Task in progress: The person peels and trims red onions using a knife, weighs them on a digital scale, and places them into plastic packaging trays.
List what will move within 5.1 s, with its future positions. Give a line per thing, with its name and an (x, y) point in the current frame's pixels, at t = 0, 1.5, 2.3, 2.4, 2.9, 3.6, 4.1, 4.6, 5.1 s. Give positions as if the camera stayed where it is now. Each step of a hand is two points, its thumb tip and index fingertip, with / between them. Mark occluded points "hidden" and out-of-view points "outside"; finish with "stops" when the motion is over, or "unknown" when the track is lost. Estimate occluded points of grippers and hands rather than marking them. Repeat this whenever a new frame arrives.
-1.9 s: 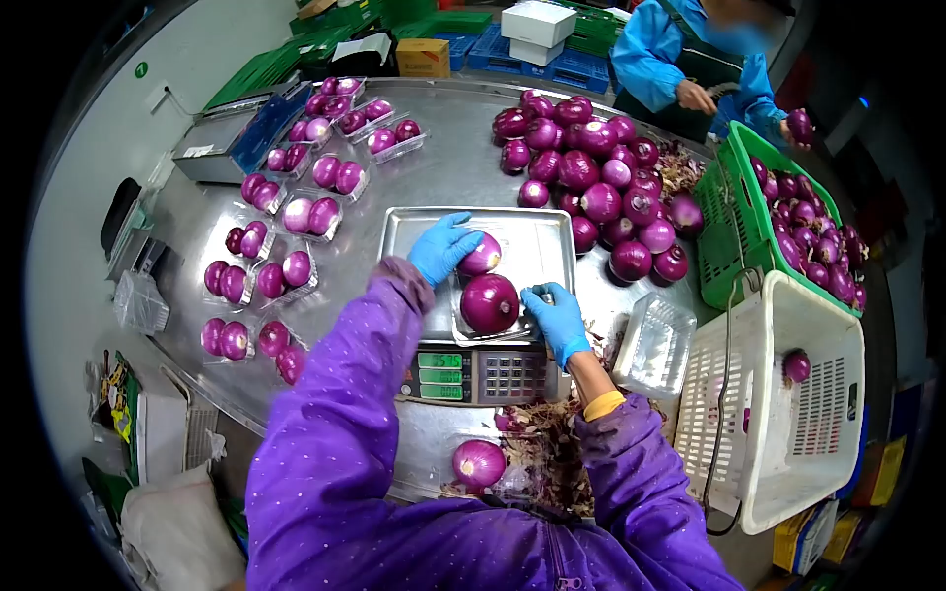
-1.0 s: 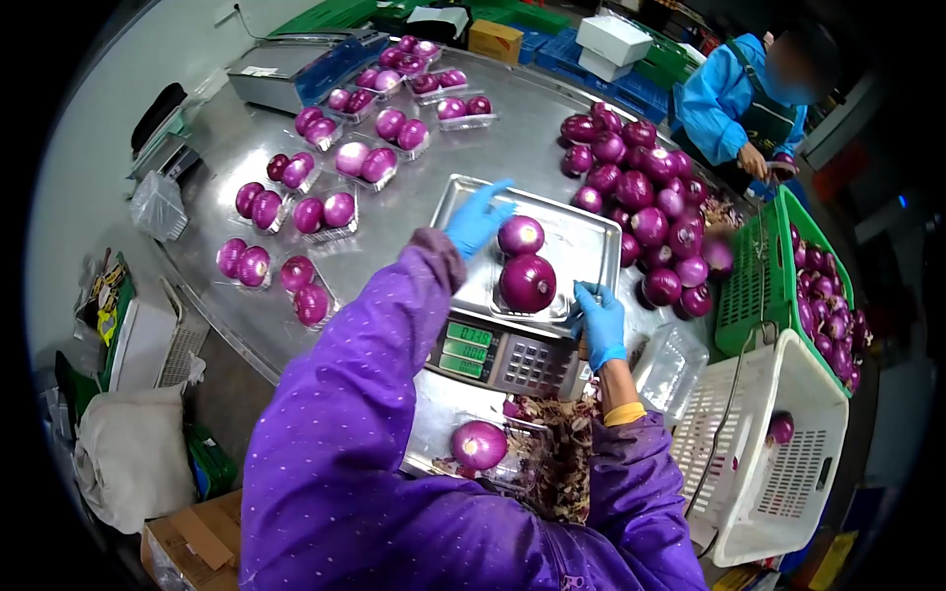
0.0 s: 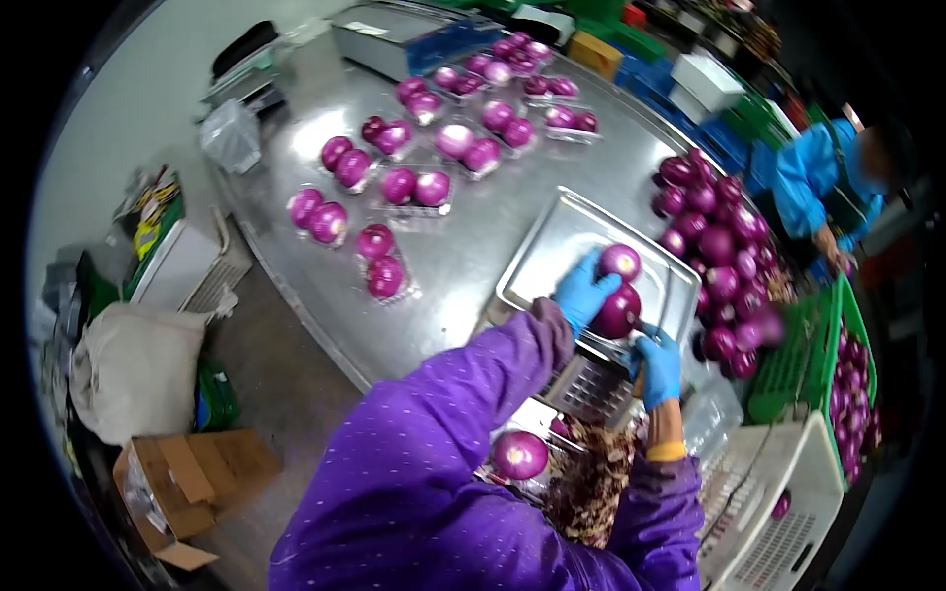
small light purple onion: (619, 264) (355, 250) stops
large dark red onion: (615, 309) (386, 270) stops
clear plastic tray: (615, 295) (372, 266) stops
large light purple onion: (519, 455) (519, 455) (524, 461) (520, 461) (518, 461) (605, 379) (619, 287) (614, 289) (610, 291)
clear plastic tray: (529, 467) (529, 467) (529, 467) (535, 479) (524, 478) (596, 378) (615, 291) (619, 296) (623, 302)
medium red onion: hidden hidden hidden hidden hidden (722, 530) (722, 530) (722, 530) (741, 526)
curved knife with wooden handle: (659, 322) (574, 357) (649, 462) (652, 468) (618, 505) (607, 502) (614, 517) (611, 512) (629, 510)
left hand: (617, 277)/(606, 250) (363, 259)/(328, 266) (515, 471)/(537, 447) (521, 491)/(551, 465) (522, 497)/(554, 452) (611, 423)/(635, 356) (620, 307)/(632, 258) (802, 493)/(826, 473) (709, 539)/(722, 530)
right hand: (637, 335)/(635, 323) (557, 380)/(551, 367) (626, 475)/(622, 465) (629, 481)/(625, 471) (613, 506)/(612, 494) (604, 514)/(601, 501) (613, 523)/(611, 512) (606, 520)/(612, 507) (601, 533)/(606, 523)

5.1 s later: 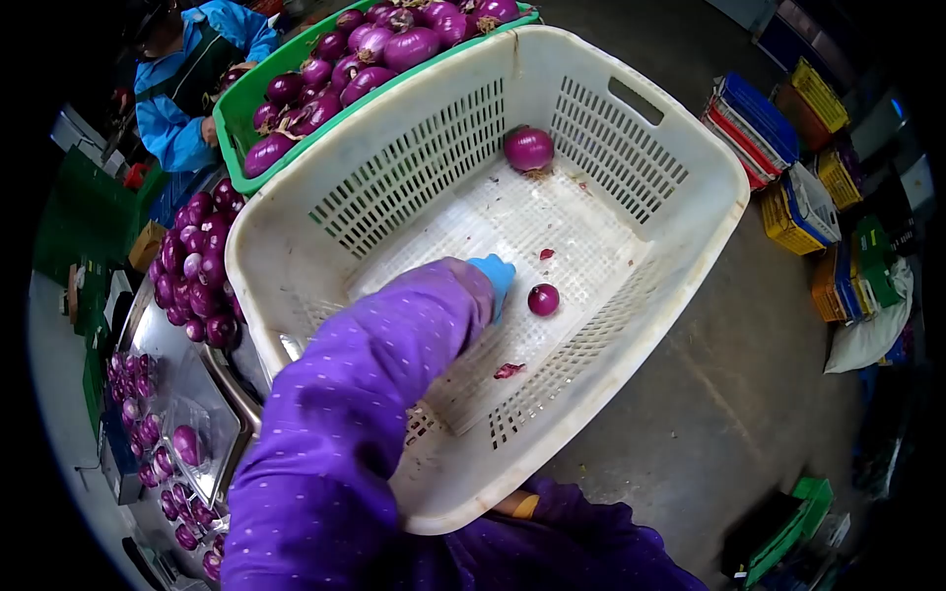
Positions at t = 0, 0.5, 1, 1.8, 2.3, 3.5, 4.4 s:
medium red onion: (381, 353) (216, 444) (242, 502) (252, 528) (254, 521) (275, 543) (291, 535)
curved knife with wooden handle: (335, 485) (297, 494) (253, 501) (256, 510) (256, 523) hidden hidden
left hand: (494, 316)/(503, 279) (239, 479)/(202, 394) (263, 516)/(232, 478) (283, 542)/(222, 500) (276, 531)/(250, 495) (287, 532)/(287, 510) (181, 514)/(167, 514)
right hand: (415, 476)/(413, 460) (377, 490)/(376, 479) (291, 501)/(284, 492) (268, 517)/(275, 495) (293, 520)/(284, 507) (290, 561)/(255, 523) (290, 528)/(294, 506)

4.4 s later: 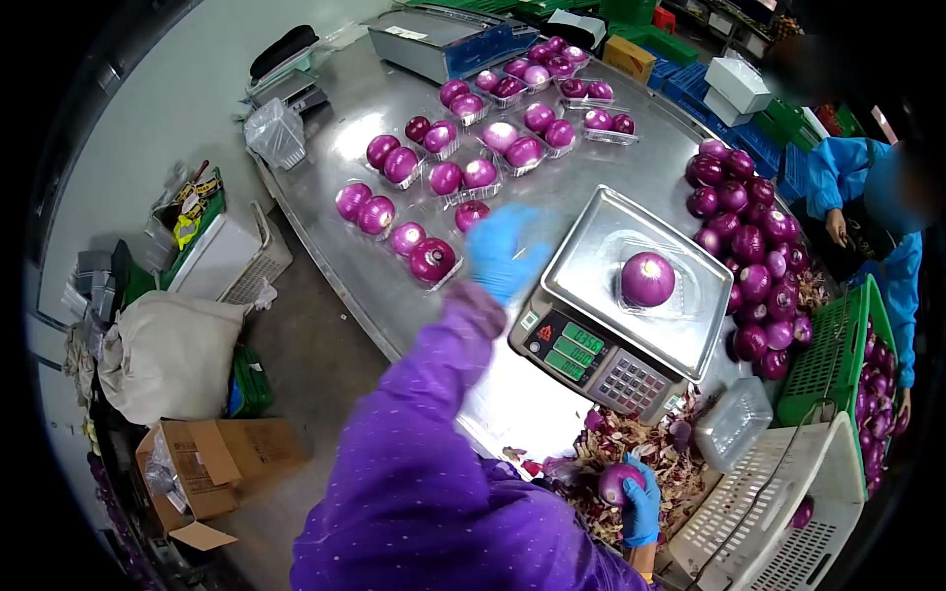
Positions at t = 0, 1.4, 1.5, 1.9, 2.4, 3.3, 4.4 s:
large dark red onion: (432, 260) (478, 351) (469, 345) (419, 324) (688, 288) (698, 289) (466, 236)
clear plastic tray: (424, 254) (474, 330) (465, 328) stops
large light purple onion: (647, 279) (647, 279) (647, 279) (647, 279) (647, 279) (645, 275) (421, 241)
clear plastic tray: (645, 275) (645, 275) (645, 275) (645, 275) (645, 275) (665, 291) (437, 245)
medium red onion: (621, 485) (546, 390) (535, 374) (476, 351) stops
left hand: (544, 247)/(534, 212) (483, 372)/(469, 320) (478, 365)/(459, 316) (400, 325)/(410, 308) (565, 323)/(559, 267) (644, 279)/(619, 222) (420, 239)/(406, 215)
right hand: (626, 480)/(629, 460) (559, 379)/(552, 365) (533, 372)/(544, 348) (462, 368)/(478, 326) (686, 282)/(707, 265) (692, 276)/(716, 265) (457, 236)/(480, 215)

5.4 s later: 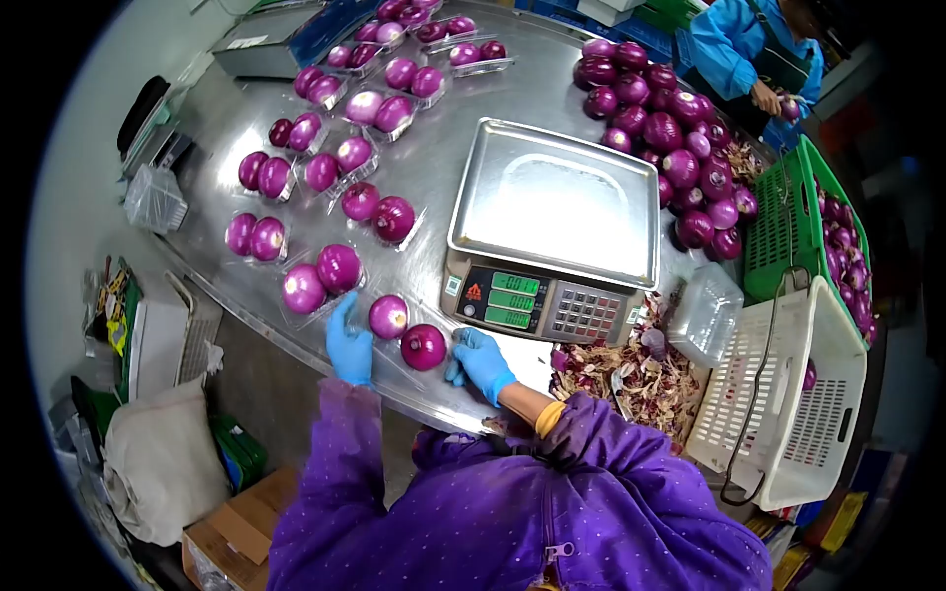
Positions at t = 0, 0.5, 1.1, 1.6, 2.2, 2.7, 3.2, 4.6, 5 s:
small light purple onion: (389, 316) (509, 210) (527, 206) (527, 206) (521, 201) (567, 227) (535, 203) (594, 404) (571, 441)
clear plastic tray: (408, 335) (525, 240) (548, 218) stops
medium red onion: (423, 346) (553, 240) (568, 227) (568, 227) (558, 217) hidden hidden (608, 229) (608, 229)
large purple onion: hidden hidden hidden hidden hidden hidden hidden (873, 304) (845, 316)
left hand: (362, 335)/(353, 296) (467, 231)/(464, 182) (388, 212)/(364, 184) (424, 195)/(403, 165) (525, 224)/(530, 173) (565, 247)/(575, 192) (544, 223)/(530, 176) (603, 416)/(598, 375) (626, 384)/(606, 337)
right hand: (454, 347)/(449, 335) (593, 229)/(584, 226) (671, 320)/(663, 310) (675, 318)/(667, 309) (551, 235)/(570, 202) (592, 258)/(615, 227) (617, 230)/(621, 207) (878, 297)/(880, 294) (866, 337)/(855, 315)

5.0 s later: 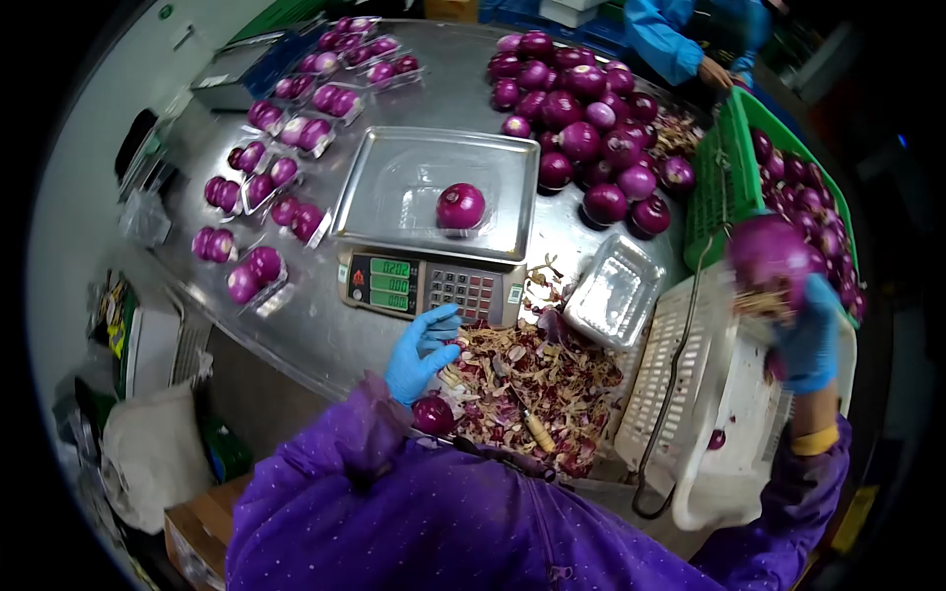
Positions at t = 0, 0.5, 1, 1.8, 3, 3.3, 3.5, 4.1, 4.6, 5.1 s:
large purple onion: (769, 263) (463, 342) (458, 346) (477, 386) (499, 367) (487, 363) (486, 364) (404, 192) (408, 194) (408, 200)
curved knife with wooden handle: (531, 420) (531, 420) (554, 429) (543, 422) (546, 370) (513, 370) (503, 363) (546, 419) stops
left hand: (462, 354)/(453, 309) (444, 354)/(462, 315) (454, 355)/(459, 315) (480, 407)/(482, 347) (500, 410)/(501, 325) (495, 399)/(487, 321) (495, 401)/(486, 323) (424, 224)/(395, 158) (404, 212)/(399, 159) (410, 216)/(417, 173)
right hand: (809, 288)/(788, 260) (528, 361)/(537, 364) (537, 437)/(546, 423) (529, 432)/(541, 427) (541, 374)/(517, 368) (536, 398)/(540, 387) (529, 389)/(535, 381) (537, 426)/(551, 427) (542, 393)/(557, 400) (443, 216)/(455, 178)

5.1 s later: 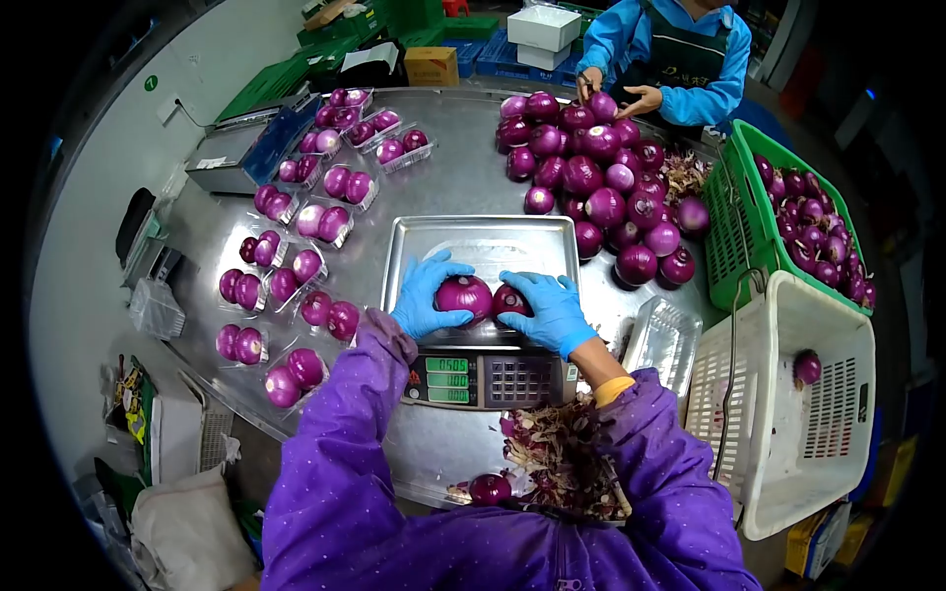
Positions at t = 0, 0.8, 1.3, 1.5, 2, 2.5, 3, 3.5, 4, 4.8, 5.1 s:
large dark red onion: (305, 368) (305, 368) (305, 368) (305, 368) (305, 368) (305, 368) (305, 368) (305, 368) (285, 367) (243, 351) (208, 315)
clear plastic tray: (485, 312) (487, 309) (493, 304) (495, 304) (492, 304) (358, 253) (362, 258) stops
large light purple onion: (284, 386) (284, 386) (284, 386) (284, 386) (284, 386) (284, 386) (284, 386) (262, 376) (249, 380) (211, 333) (187, 295)
clear plastic tray: (297, 381) (297, 381) (297, 381) (297, 381) (297, 381) (297, 381) (297, 381) (282, 374) (269, 377) (226, 343) (198, 306)
medium red onion: (511, 301) (511, 298) (515, 293) (518, 287) (516, 287) (368, 232) (374, 244) stops
large purple onion: (463, 300) (465, 299) (468, 293) (468, 294) (461, 292) (338, 257) (346, 261) stops
clear tray with two onions: (239, 344) (239, 344) (239, 344) (239, 344) (239, 344) (239, 344) (239, 344) (239, 344) (239, 344) (218, 304) (198, 270)
clear tray with two onions: (241, 288) (241, 288) (241, 288) (241, 288) (241, 288) (241, 288) (241, 288) (241, 288) (241, 288) (224, 268) (209, 240)
clear tray with two small onions: (260, 248) (260, 248) (260, 248) (260, 248) (260, 248) (260, 248) (260, 248) (260, 248) (260, 248) (241, 234) (226, 211)
left hand: (469, 317)/(467, 271) (475, 322)/(465, 269) (481, 315)/(456, 268) (484, 315)/(457, 263) (468, 304)/(440, 264) (333, 254)/(322, 246) (321, 344)/(284, 311) (277, 400)/(249, 367) (293, 384)/(242, 366) (224, 361)/(211, 323) (197, 325)/(187, 285)
right hand: (503, 314)/(507, 273) (506, 320)/(507, 283) (506, 318)/(514, 279) (504, 312)/(519, 267) (522, 272)/(540, 265) (345, 222)/(373, 224) (355, 289)/(342, 238) (326, 366)/(308, 313) (308, 359)/(295, 296) (222, 271)/(229, 237) (206, 242)/(219, 211)

